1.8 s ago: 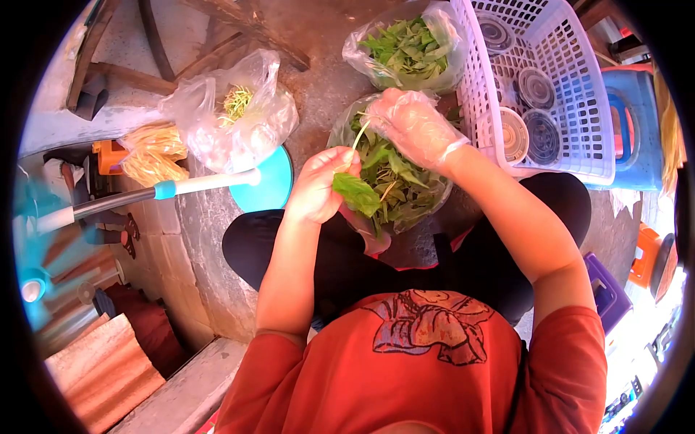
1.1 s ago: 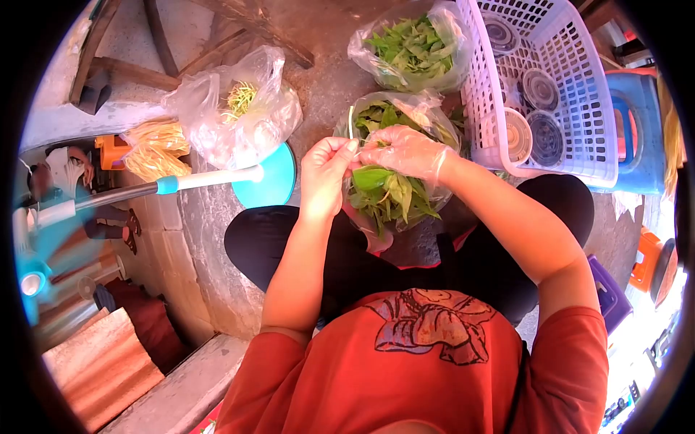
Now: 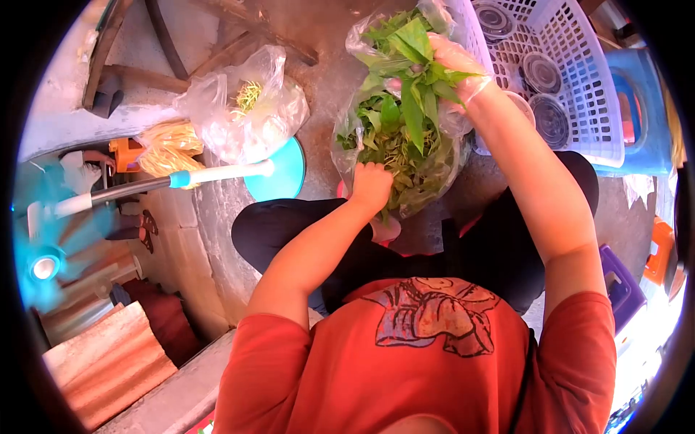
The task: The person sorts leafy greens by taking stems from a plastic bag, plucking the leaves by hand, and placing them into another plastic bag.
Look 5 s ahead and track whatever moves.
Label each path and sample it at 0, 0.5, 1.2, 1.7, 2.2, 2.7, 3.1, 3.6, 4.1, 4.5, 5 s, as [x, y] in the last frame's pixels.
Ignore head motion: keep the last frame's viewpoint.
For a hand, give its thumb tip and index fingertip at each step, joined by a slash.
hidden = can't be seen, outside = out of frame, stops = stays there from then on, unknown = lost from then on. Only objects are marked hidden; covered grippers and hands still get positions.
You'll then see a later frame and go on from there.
bunch of plucked green leaves: [419, 78] [412, 109] [373, 122] [393, 121] [384, 115] [396, 110] [437, 50] [432, 56] [425, 58] [431, 54] [421, 113]
leafy green sprig: [380, 161] [355, 127] [345, 96] [352, 82] [351, 71] [267, 79] hidden hidden hidden hidden hidden
leafy green sprig: hidden hidden hidden hidden hidden hidden hidden [391, 132] [389, 128] [377, 129] [370, 117]
left hand: [385, 185]/[380, 182] [345, 112]/[346, 116] [330, 88]/[332, 92] [338, 78]/[347, 80] [343, 69]/[353, 70] [256, 79]/[265, 80] [274, 86]/[273, 83] [392, 151]/[393, 150] [398, 152]/[397, 148] [364, 140]/[363, 135] [343, 122]/[349, 124]
right hand: [407, 34]/[393, 42] [396, 69]/[386, 68] [368, 103]/[369, 95] [399, 84]/[391, 86] [370, 91]/[377, 80] [414, 72]/[396, 72] [450, 14]/[436, 12] [435, 25]/[428, 24] [431, 36]/[422, 36] [442, 21]/[424, 17] [383, 98]/[383, 80]

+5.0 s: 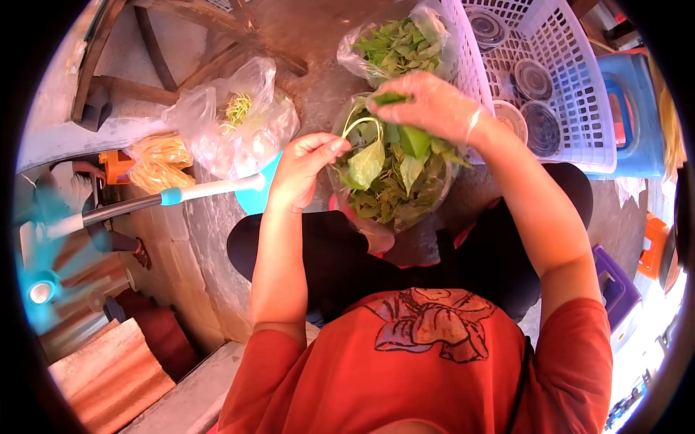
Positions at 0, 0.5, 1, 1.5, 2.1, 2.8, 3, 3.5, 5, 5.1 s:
bunch of plucked green leaves: [418, 132] [373, 115] [410, 96] [380, 152] [449, 52] [457, 55] [460, 59] [442, 147] [391, 191] [393, 186]
leafy green sprig: [366, 136] [352, 114] [355, 111] [353, 115] hidden hidden hidden hidden hidden hidden
leafy green sprig: hidden hidden hidden hidden hidden [353, 171] [360, 178] [374, 149] [353, 167] [355, 167]
left hand: [338, 142]/[344, 143] [338, 130]/[346, 137] [335, 132]/[343, 138] [335, 132]/[345, 135] [291, 110]/[294, 107] [390, 190]/[391, 161] [398, 200]/[392, 184] [325, 141]/[331, 132] [357, 151]/[360, 158] [355, 152]/[359, 158]
right hand: [380, 117]/[379, 97] [380, 108]/[371, 89] [406, 60]/[411, 42] [360, 125]/[361, 102] [467, 6]/[457, 8] [475, 11]/[462, 17] [483, 10]/[466, 14] [408, 117]/[402, 97] [377, 168]/[379, 144] [378, 165]/[377, 143]

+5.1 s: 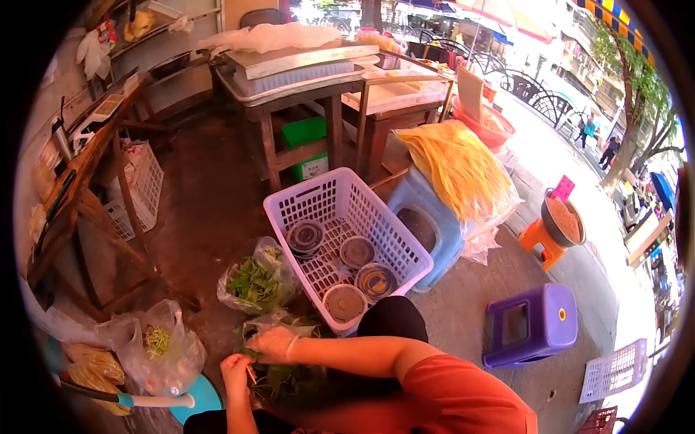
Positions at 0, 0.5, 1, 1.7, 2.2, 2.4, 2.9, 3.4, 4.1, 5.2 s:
bunch of plucked green leaves: [277, 371] [277, 349] [272, 360] [273, 359] [256, 327] [261, 312] [273, 320] [276, 321] [281, 354] [269, 348]
leafy green sprig: [250, 367] [250, 368] [240, 354] [245, 356] [143, 339] hidden hidden hidden hidden hidden
leafy green sprig: hidden hidden hidden hidden hidden hidden [260, 369] [262, 359] [256, 354] [245, 348]
left hand: [246, 358]/[250, 361] [244, 349]/[247, 355] [233, 346]/[237, 351] [243, 348]/[249, 353] [140, 336]/[142, 338] [172, 340]/[170, 337] [251, 376]/[250, 375] [255, 369]/[257, 370] [255, 361]/[254, 362] [242, 350]/[245, 354]
right hand: [261, 361]/[257, 350] [265, 327]/[265, 321] [252, 350]/[251, 342] [254, 345]/[247, 330] [250, 297]/[250, 296] [254, 284]/[252, 286] [256, 291]/[258, 290] [260, 292]/[261, 288] [263, 345]/[256, 339] [255, 326]/[248, 316]

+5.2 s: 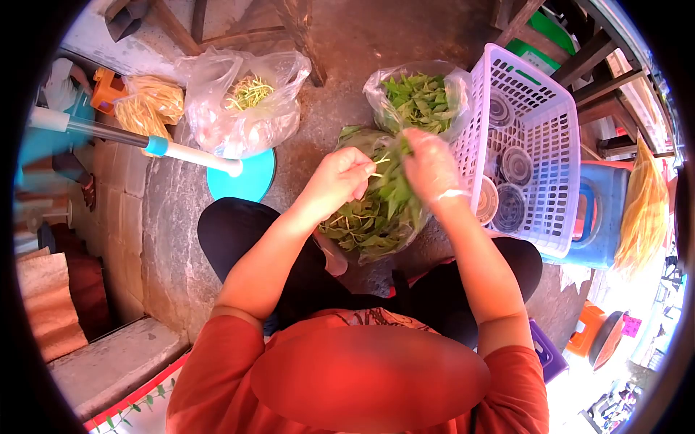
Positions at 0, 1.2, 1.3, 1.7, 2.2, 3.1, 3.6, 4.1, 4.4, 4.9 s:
bunch of plucked green leaves: [400, 187] [406, 176] [399, 185] [387, 186] [360, 223] [422, 159] [422, 77] [423, 99] [416, 98] [420, 104]
leafy green sprig: [377, 167] [374, 150] [374, 147] [375, 148] [350, 143] hidden hidden hidden hidden hidden
left hand: [371, 167]/[370, 173] [357, 152]/[362, 163] [356, 150]/[361, 161] [360, 151]/[364, 163] [350, 144]/[358, 150] [277, 76]/[273, 68] [382, 88]/[371, 89] [383, 76]/[380, 73] [389, 97]/[387, 84] [377, 209]/[372, 200]
right hand: [407, 152]/[407, 135] [417, 134]/[410, 138] [401, 139]/[395, 144] [397, 145]/[394, 148] [358, 175]/[364, 177] [440, 122]/[430, 119] [446, 70]/[445, 68] [424, 129]/[436, 124] [428, 119]/[437, 104] [452, 64]/[452, 59]

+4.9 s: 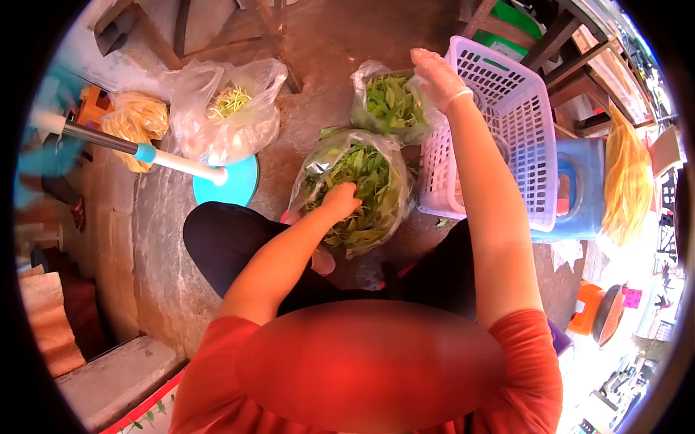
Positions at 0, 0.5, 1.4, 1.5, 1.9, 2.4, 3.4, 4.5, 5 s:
small bunch of plucked green leaves: hidden hidden hidden hidden hidden hidden [422, 132] [406, 190] [406, 172]
leafy green sprig: [350, 187] [348, 183] [360, 135] [359, 138] [355, 154] [359, 146] hidden hidden hidden
left hand: [358, 201]/[353, 193] [355, 157]/[360, 153] [351, 152]/[353, 159] [351, 151]/[354, 158] [345, 144]/[347, 151] [355, 144]/[351, 152] [339, 178]/[333, 184] [346, 167]/[346, 163] [335, 174]/[334, 161]
right hand: [415, 54]/[416, 51] [366, 168]/[367, 131] [401, 121]/[391, 107] [382, 146]/[372, 134] [374, 159]/[381, 145] [378, 151]/[383, 149] [428, 89]/[425, 92] [366, 163]/[368, 158] [374, 139]/[373, 140]

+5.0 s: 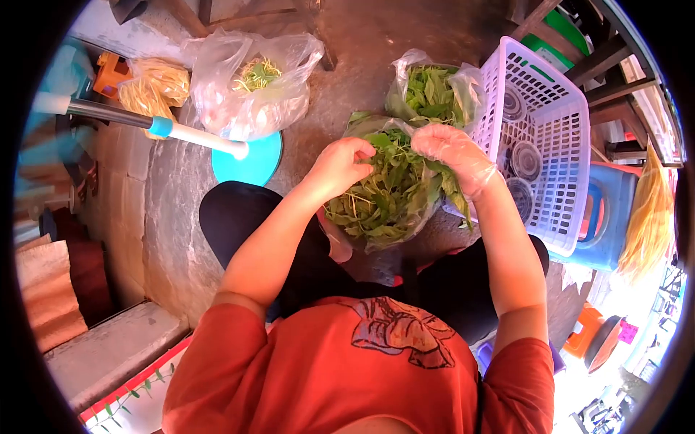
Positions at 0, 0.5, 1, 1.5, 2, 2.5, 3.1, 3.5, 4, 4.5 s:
small bunch of plucked green leaves: [447, 184] [449, 178] [417, 187] [412, 215] [442, 181] [453, 183] [421, 190] [430, 164] [417, 201] [410, 153]
leafy green sprig: [375, 161] [397, 148] [394, 147] [362, 125] hidden hidden hidden hidden hidden hidden
leafy green sprig: hidden hidden hidden hidden hidden [398, 173] [391, 149] [390, 136] [397, 143] [383, 130]
left hand: [368, 170]/[369, 155] [400, 159]/[404, 160] [385, 150]/[392, 154] [355, 116]/[363, 119] [294, 97]/[280, 87] [383, 179]/[377, 178] [383, 145]/[383, 153] [379, 137]/[380, 145] [389, 147]/[383, 154] [372, 136]/[374, 138]
right hand: [419, 144]/[416, 143] [435, 127]/[431, 122] [405, 145]/[401, 140] [376, 160]/[379, 161] [428, 126]/[430, 127] [439, 128]/[440, 130] [405, 152]/[404, 142] [424, 126]/[420, 127] [401, 151]/[404, 147] [422, 142]/[429, 141]

